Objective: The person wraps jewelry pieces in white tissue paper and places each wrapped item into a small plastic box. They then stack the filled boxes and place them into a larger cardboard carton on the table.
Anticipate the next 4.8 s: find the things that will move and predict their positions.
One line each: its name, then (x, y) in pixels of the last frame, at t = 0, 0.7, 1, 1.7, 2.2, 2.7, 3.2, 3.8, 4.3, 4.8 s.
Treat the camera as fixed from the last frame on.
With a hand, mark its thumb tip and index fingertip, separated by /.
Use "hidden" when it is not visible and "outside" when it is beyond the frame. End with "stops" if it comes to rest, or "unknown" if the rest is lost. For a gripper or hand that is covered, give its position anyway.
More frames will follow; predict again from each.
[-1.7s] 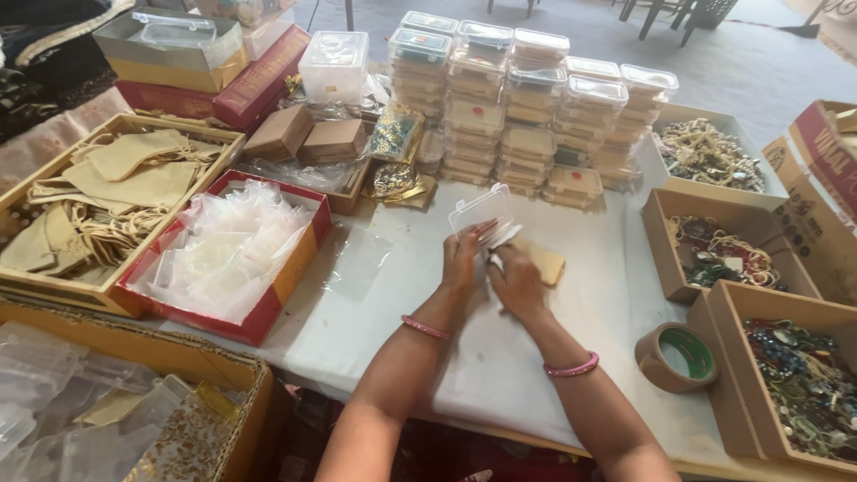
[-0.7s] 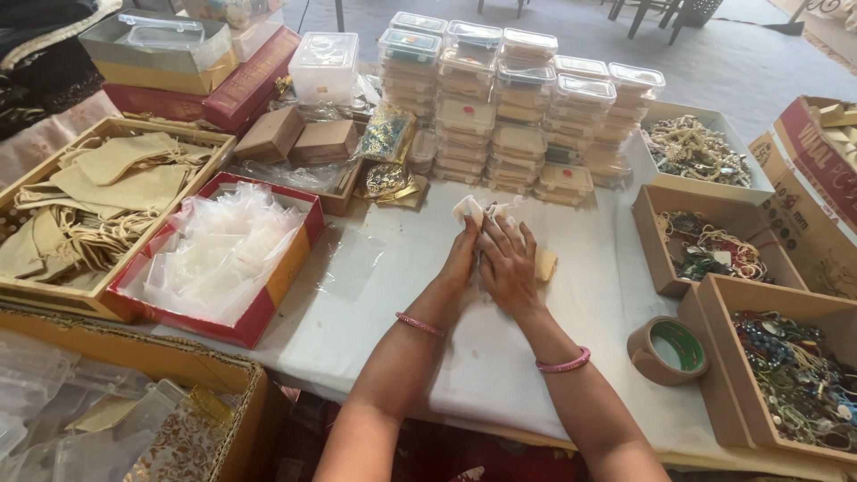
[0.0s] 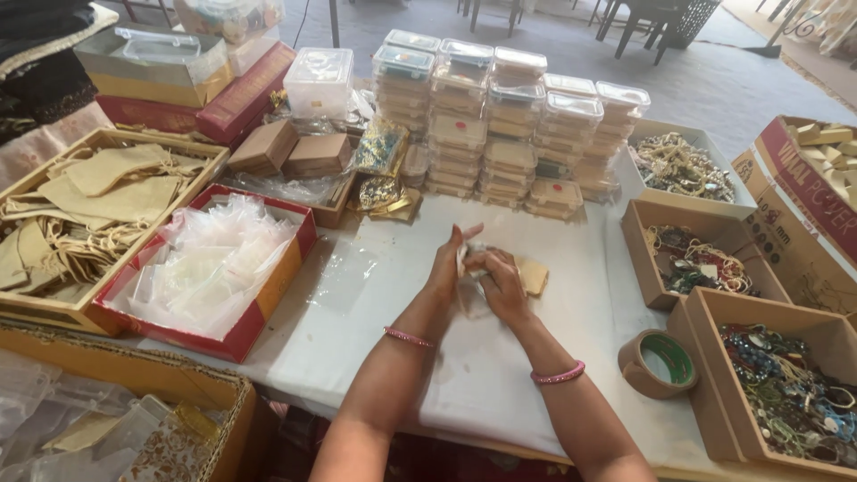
small clear plastic hinged box: (477, 274) (481, 279) (482, 284) (480, 263) (472, 273) (461, 268) (479, 243) (486, 242) (445, 233) (447, 241)
crumpled white tissue: (475, 257) (481, 246) (490, 247) (486, 240) (479, 255) (461, 280) (460, 269) (477, 260) (548, 220) (574, 264)
small flat beige pouch: (533, 277) (533, 277) (533, 277) (533, 277) (533, 277) (533, 277) (533, 277) (533, 277) (533, 277) (505, 256)
left hand: (450, 227)/(484, 230) (453, 229)/(491, 236) (452, 230)/(489, 231) (474, 241)/(491, 232) (449, 227)/(475, 220) (428, 219)/(454, 217) (458, 231)/(467, 238) (461, 232)/(468, 244) (424, 223)/(426, 226) (430, 227)/(421, 219)
right hand: (485, 277)/(466, 258) (477, 268)/(479, 246) (493, 257)/(497, 241) (486, 261)/(484, 242) (488, 266)/(488, 249) (443, 304)/(447, 278) (453, 295)/(451, 268) (462, 285)/(484, 261) (544, 249)/(551, 221) (504, 278)/(503, 255)

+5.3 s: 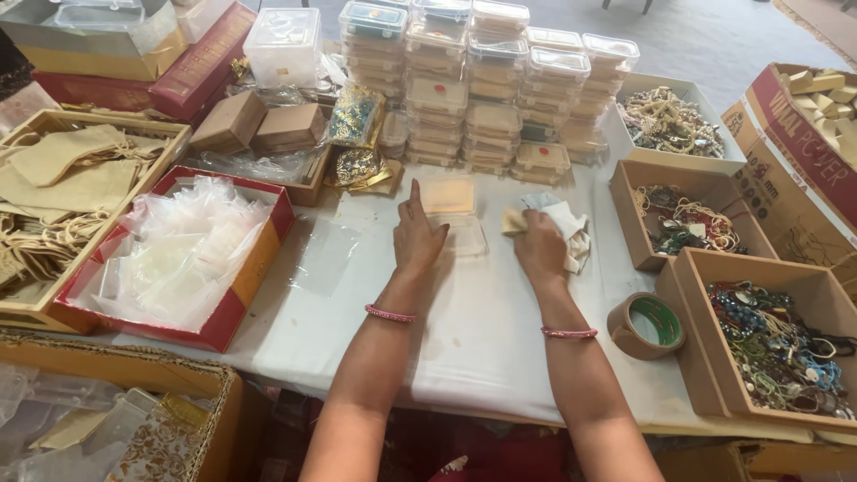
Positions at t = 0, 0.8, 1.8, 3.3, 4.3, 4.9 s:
small clear plastic hinged box: (453, 221) (463, 221) (463, 221) (463, 221) (481, 240) (471, 240)
small flat beige pouch: (514, 222) (477, 247) (478, 234) (474, 230) (480, 242) (471, 241)
left hand: (448, 226)/(410, 179) (467, 248)/(458, 236) (474, 254)/(467, 244) (470, 248)/(461, 245) (476, 262)/(456, 183) (476, 267)/(470, 212)
right hand: (524, 231)/(524, 213) (484, 253)/(484, 236) (481, 256)/(481, 243) (492, 244)/(480, 240) (533, 203)/(497, 215) (481, 239)/(484, 232)

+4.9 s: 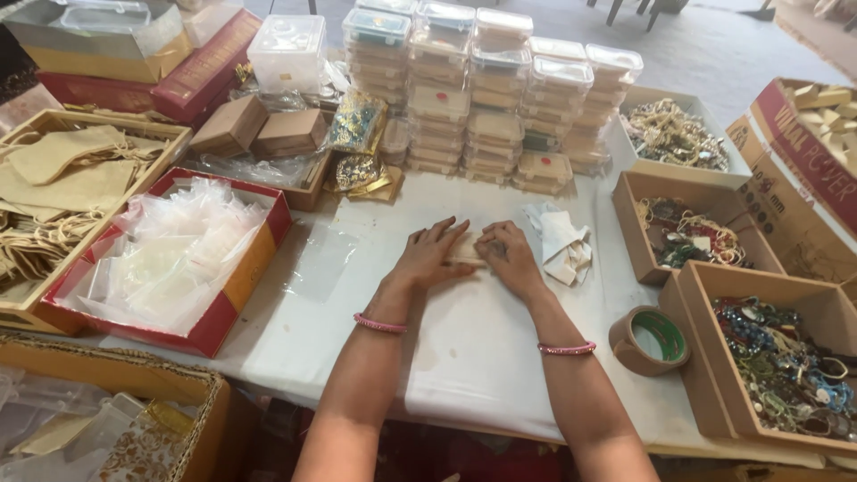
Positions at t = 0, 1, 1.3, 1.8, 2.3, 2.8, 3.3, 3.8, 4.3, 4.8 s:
small clear plastic hinged box: (467, 249) (469, 242) (468, 244) (470, 243) (462, 245) (526, 171) (552, 156) (540, 148) stops
small flat beige pouch: (467, 250) hidden hidden (470, 244) (462, 246) (526, 172) (552, 158) (539, 149) stops
left hand: (472, 277)/(467, 222) (465, 252)/(465, 240) (461, 254)/(462, 249) (467, 273)/(470, 230) (467, 292)/(450, 205) (476, 263)/(451, 217) (476, 263)/(455, 225) (473, 262)/(453, 226) (462, 267)/(446, 229) (460, 268)/(443, 230)
right hand: (477, 249)/(481, 242) (476, 249)/(477, 233) (475, 252)/(474, 237) (471, 269)/(475, 215) (468, 256)/(463, 228) (533, 190)/(533, 180) (548, 159)/(543, 151) (598, 150)/(579, 116) (674, 224)/(671, 211) (662, 241)/(659, 226)

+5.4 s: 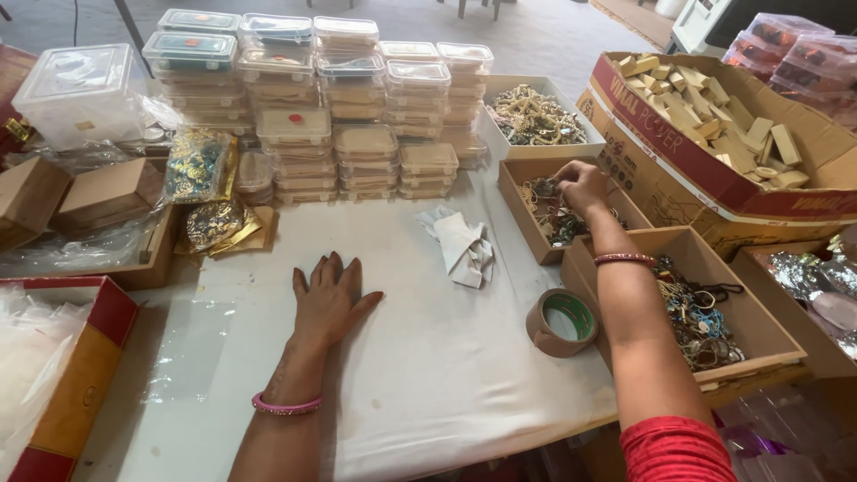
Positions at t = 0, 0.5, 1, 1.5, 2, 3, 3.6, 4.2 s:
crumpled white tissue: (462, 248) (462, 248) (462, 248) (462, 248) (462, 248) (432, 223) (411, 239) (371, 272)
dark beaded necklace: (556, 198) (570, 182) (535, 167) (383, 282) (372, 277) (382, 267) (382, 272) (388, 268)
left hand: (380, 296)/(353, 260) (380, 296)/(352, 259) (381, 292)/(356, 257) (363, 261)/(353, 259) (363, 253)/(354, 257) (371, 296)/(356, 285) (365, 293)/(344, 285) (346, 280)/(335, 278)
right hand: (562, 183)/(555, 176) (583, 157)/(584, 149) (527, 146)/(528, 138) (393, 243)/(398, 228) (394, 277)/(397, 270) (452, 236)/(438, 221) (415, 252)/(420, 239) (393, 274)/(367, 264)

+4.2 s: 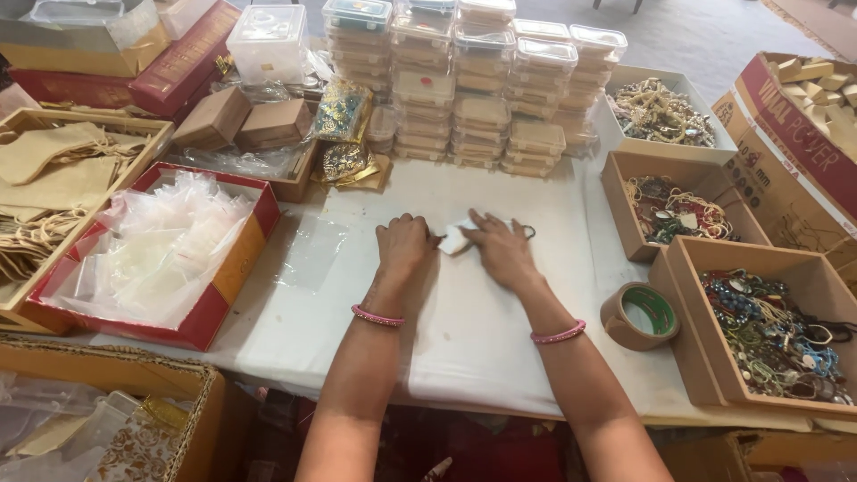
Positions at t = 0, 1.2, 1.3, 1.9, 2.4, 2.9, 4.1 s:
crumpled white tissue: (462, 234) (502, 235) (514, 232) (462, 232) (476, 246) (482, 243) (475, 227)
dark beaded necklace: (475, 237) (468, 236) (477, 236) (502, 239) (463, 247) (464, 242) (471, 242)
left hand: (436, 240)/(427, 236) (441, 230)/(444, 220) (448, 236)/(447, 228) (463, 240)/(462, 227) (467, 224)/(475, 227) (463, 215)/(458, 224) (476, 235)/(469, 230)
right hand: (479, 243)/(457, 229) (515, 235)/(509, 225) (529, 232)/(523, 222) (470, 245)/(465, 223) (483, 226)/(481, 245) (494, 231)/(488, 218) (495, 229)/(484, 212)

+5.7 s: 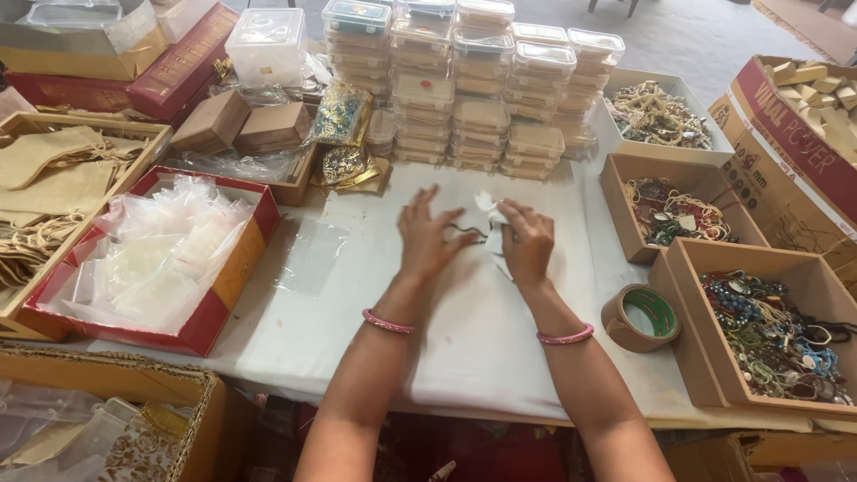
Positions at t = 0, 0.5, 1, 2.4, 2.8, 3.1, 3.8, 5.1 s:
crumpled white tissue: (494, 229) (510, 224) (498, 227) (489, 229) (502, 225) (473, 225) stops
left hand: (471, 233)/(458, 211) (435, 208)/(428, 203) (451, 216)/(445, 214) (467, 234)/(455, 216) (446, 219)/(441, 221) (480, 242)/(468, 229) (472, 235)/(465, 229) (467, 233)/(465, 226)
right hand: (508, 222)/(501, 205) (522, 214)/(518, 199) (509, 217)/(506, 202) (504, 223)/(495, 210) (513, 218)/(509, 202) (490, 227)/(480, 214) (493, 226)/(484, 213) (497, 227)/(487, 213)

